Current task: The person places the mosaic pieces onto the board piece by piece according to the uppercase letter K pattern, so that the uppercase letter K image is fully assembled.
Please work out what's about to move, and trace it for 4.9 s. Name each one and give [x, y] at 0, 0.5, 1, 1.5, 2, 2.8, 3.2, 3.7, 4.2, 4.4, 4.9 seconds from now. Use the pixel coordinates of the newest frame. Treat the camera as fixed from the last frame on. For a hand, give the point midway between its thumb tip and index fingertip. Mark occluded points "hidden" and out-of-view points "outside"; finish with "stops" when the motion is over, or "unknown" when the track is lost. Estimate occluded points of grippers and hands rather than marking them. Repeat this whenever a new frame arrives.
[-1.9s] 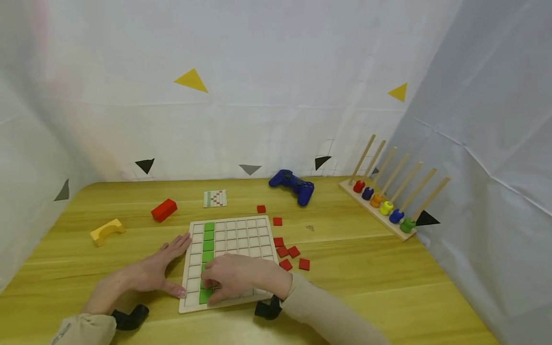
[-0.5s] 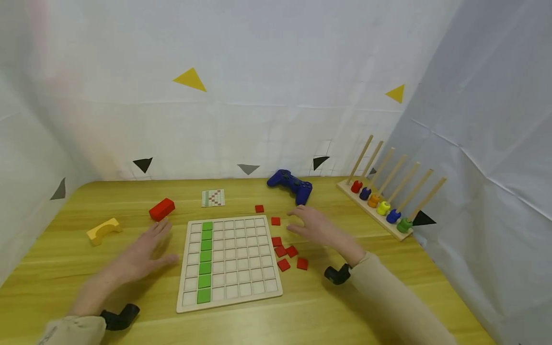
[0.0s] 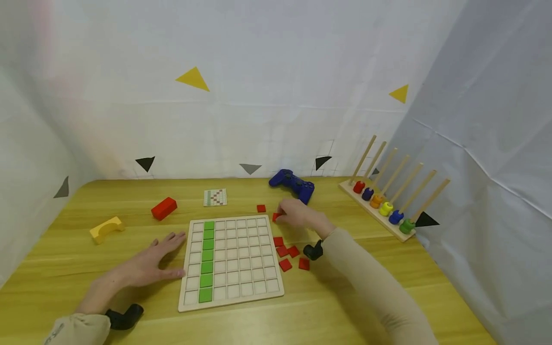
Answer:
red square tile: [276, 218] [254, 216] [250, 221] stops
red square tile: [261, 208] [261, 208] [261, 208] [261, 208] [261, 207] [264, 208] [262, 206] [250, 218] [242, 231] stops
right hand: [283, 219] [263, 218] [257, 223] [265, 211] [267, 208] [271, 210] [269, 208] [256, 220] [248, 232] stops

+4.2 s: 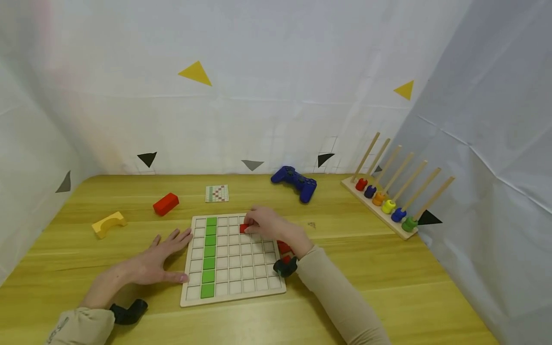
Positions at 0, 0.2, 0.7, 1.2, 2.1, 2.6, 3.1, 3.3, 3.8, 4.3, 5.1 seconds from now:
red square tile: [295, 249] [295, 249] [295, 249] [295, 249] [295, 249] [294, 246] [292, 241] [291, 238] [282, 231] [245, 232] [232, 238]
right hand: [250, 229] [250, 230] [249, 229] [249, 230] [295, 243] [302, 245] [299, 241] [299, 239] [290, 233] [255, 234] [242, 239]

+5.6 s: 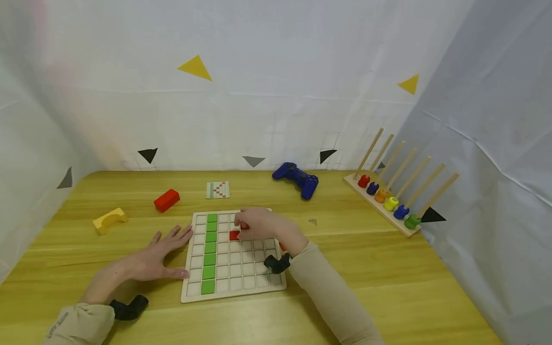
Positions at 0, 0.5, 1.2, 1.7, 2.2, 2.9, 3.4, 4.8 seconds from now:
red square tile: [281, 235] [281, 235] [281, 235] [281, 233] [281, 233] [275, 229] [241, 234] [221, 247]
right hand: [243, 233] [262, 228] [288, 231] [286, 235] [289, 234] [282, 231] [249, 238] [229, 249]

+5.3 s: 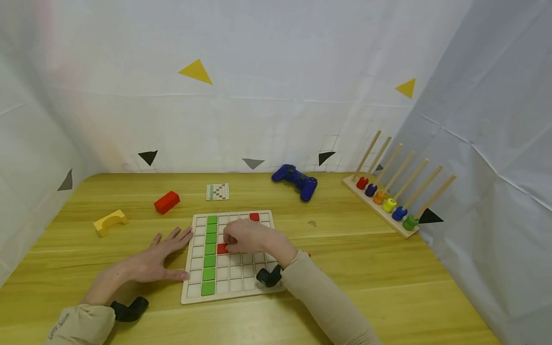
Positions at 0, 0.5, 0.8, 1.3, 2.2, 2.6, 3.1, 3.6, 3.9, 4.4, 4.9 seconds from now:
red square tile: [284, 247] [284, 247] [284, 247] [284, 247] [284, 246] [284, 242] [271, 237] [241, 243] [239, 248] [235, 257] [234, 258]
right hand: [232, 248] [233, 247] [252, 243] [289, 243] [292, 248] [292, 244] [279, 240] [250, 245] [248, 250] [244, 258] [244, 260]

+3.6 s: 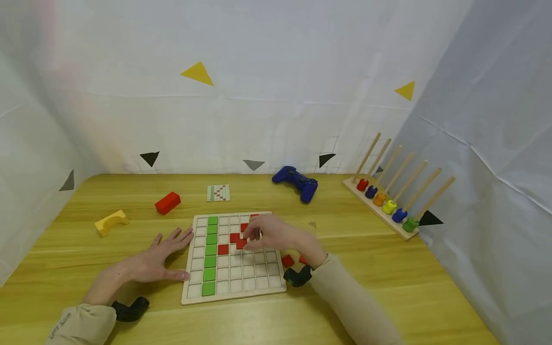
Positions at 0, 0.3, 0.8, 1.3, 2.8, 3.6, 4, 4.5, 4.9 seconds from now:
red square tile: [241, 243] [239, 248] [235, 258] stops
red square tile: [287, 261] [287, 261] [287, 261] [287, 261] [287, 261] [288, 260] [287, 260] [287, 260] [275, 253]
right hand: [251, 246] [248, 251] [245, 259] [244, 261] [283, 242] [293, 259] [294, 261] [295, 262] [284, 256]

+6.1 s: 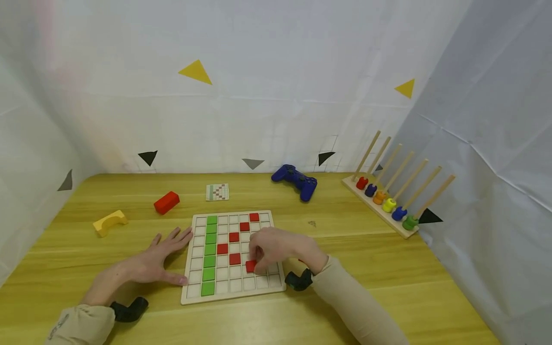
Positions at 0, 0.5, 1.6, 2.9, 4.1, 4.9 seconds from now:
red square tile: [305, 259] [305, 259] [305, 259] [301, 256] [271, 263] [262, 280]
right hand: [260, 268] [256, 269] [295, 251] [310, 259] [280, 265] [272, 281]

